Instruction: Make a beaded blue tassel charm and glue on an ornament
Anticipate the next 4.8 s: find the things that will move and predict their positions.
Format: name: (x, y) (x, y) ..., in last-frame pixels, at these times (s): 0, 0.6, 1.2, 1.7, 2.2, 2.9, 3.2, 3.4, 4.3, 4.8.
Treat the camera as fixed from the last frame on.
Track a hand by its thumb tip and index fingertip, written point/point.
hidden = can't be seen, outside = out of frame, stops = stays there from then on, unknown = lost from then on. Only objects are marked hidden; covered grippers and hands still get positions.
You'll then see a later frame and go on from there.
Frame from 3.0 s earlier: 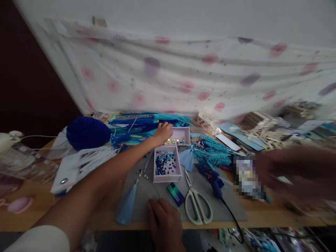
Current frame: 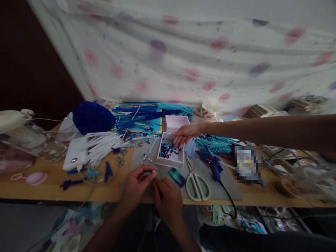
white pearl bead: (154, 172) hidden hidden (151, 170) (147, 167) hidden hidden hidden hidden (147, 176)
left hand: (156, 172)/(155, 170) (158, 181)/(154, 186) (153, 177)/(153, 184) (151, 173)/(154, 170) (147, 168)/(149, 167) (155, 184)/(157, 184) (153, 183)/(156, 188) (151, 179)/(153, 185) (154, 180)/(154, 182) (151, 175)/(151, 181)
right hand: (156, 183)/(151, 183) (158, 183)/(152, 181) (157, 183)/(154, 186) (156, 182)/(153, 180) (156, 182)/(153, 179) (159, 183)/(153, 179) (158, 183)/(153, 179) (155, 184)/(152, 180) (154, 181)/(148, 173) (154, 181)/(150, 178)

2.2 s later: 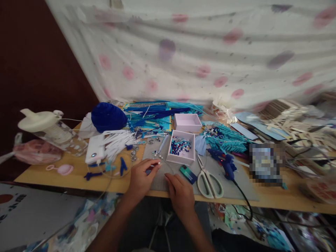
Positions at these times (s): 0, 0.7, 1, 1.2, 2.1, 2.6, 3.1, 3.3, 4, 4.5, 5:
white pearl bead: (159, 164) hidden hidden hidden hidden (160, 171) (158, 168) (158, 171) (156, 167) stops
thin beading thread: (169, 169) hidden hidden hidden hidden hidden (164, 166) (164, 166) (160, 167) stops
left hand: (159, 165)/(161, 163) (167, 180)/(169, 181) (165, 179)/(168, 184) (163, 175)/(165, 181) (166, 175)/(166, 178) (163, 171)/(163, 176) (158, 169)/(161, 163) (158, 169)/(158, 165) (155, 165)/(158, 166) stops
right hand: (168, 178)/(164, 176) (171, 179)/(164, 176) (169, 179)/(164, 175) (167, 180)/(163, 176) (166, 176)/(160, 169) (167, 177)/(162, 173) (167, 170)/(165, 172) (165, 168)/(164, 170) (162, 168)/(160, 170) stops

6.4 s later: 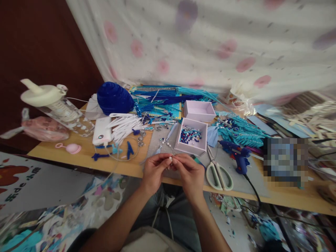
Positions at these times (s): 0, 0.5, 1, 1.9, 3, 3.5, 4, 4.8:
white pearl bead: (171, 158) (174, 160) (171, 159) hidden hidden hidden (177, 155) (178, 155)
left hand: (172, 160)/(171, 156) (174, 161)/(175, 160) (169, 154)/(173, 160) (173, 153)/(172, 159) (177, 150)/(173, 157) (177, 150)/(174, 157) (193, 135)/(193, 139) (192, 134)/(193, 137)
right hand: (173, 159)/(171, 160) (174, 162)/(173, 162) (173, 161)/(171, 160) (183, 163)/(185, 151) (178, 157)/(174, 154) (180, 157)/(176, 154) (182, 158)/(177, 157) (182, 159)/(178, 157)

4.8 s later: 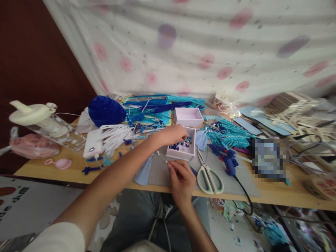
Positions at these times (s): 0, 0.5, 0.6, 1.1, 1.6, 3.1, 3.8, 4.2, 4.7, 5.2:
dark blue bead: hidden (164, 162) (162, 162) (160, 163) (160, 166) (163, 169) (162, 169) (162, 165) (164, 167) (166, 169)
left hand: (181, 140)/(182, 143) (163, 162)/(163, 160) (162, 163)/(161, 160) (158, 162)/(158, 158) (159, 164)/(158, 161) (161, 169)/(161, 167) (162, 168)/(161, 170) (159, 162)/(157, 171) (161, 160)/(159, 168) (173, 143)/(172, 146)
right hand: (170, 165)/(167, 163) (167, 164)/(164, 161) (167, 164)/(163, 162) (162, 164)/(159, 162) (162, 165)/(158, 165) (166, 170)/(160, 168) (165, 172)/(157, 170) (165, 167)/(161, 165) (161, 169)/(160, 160) (170, 161)/(167, 162)

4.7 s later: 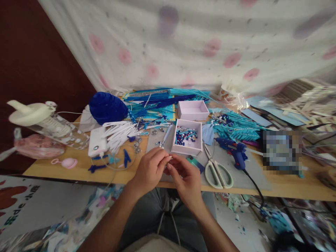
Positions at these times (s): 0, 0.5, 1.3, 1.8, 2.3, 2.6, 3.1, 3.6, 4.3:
left hand: (169, 156)/(166, 165) (179, 138)/(179, 141) (182, 134)/(182, 137) (181, 133)/(185, 137) (183, 135)/(185, 139) (183, 131)/(186, 133) (178, 136)/(183, 139) (184, 136)/(185, 139) (185, 136)/(184, 138)
right hand: (169, 166)/(167, 157) (177, 157)/(174, 158) (178, 158)/(174, 160) (179, 158)/(175, 159) (184, 157)/(183, 157) (186, 158)/(184, 159) (181, 158)/(179, 159) stops

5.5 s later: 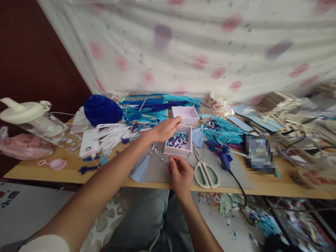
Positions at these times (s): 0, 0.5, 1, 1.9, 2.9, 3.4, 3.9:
thin beading thread: (165, 163) (161, 157) (158, 151) (154, 155) stops
small pale bead: (181, 122) (156, 142) (154, 144) (152, 151) (154, 150) stops
left hand: (181, 126)/(178, 130) (158, 140)/(156, 151) (155, 142)/(155, 153) (153, 148)/(153, 154) (154, 147)/(155, 153) stops
right hand: (171, 158)/(168, 160) (165, 154)/(163, 155) (159, 153)/(158, 153) (156, 156)/(154, 157) (156, 153)/(154, 154) stops

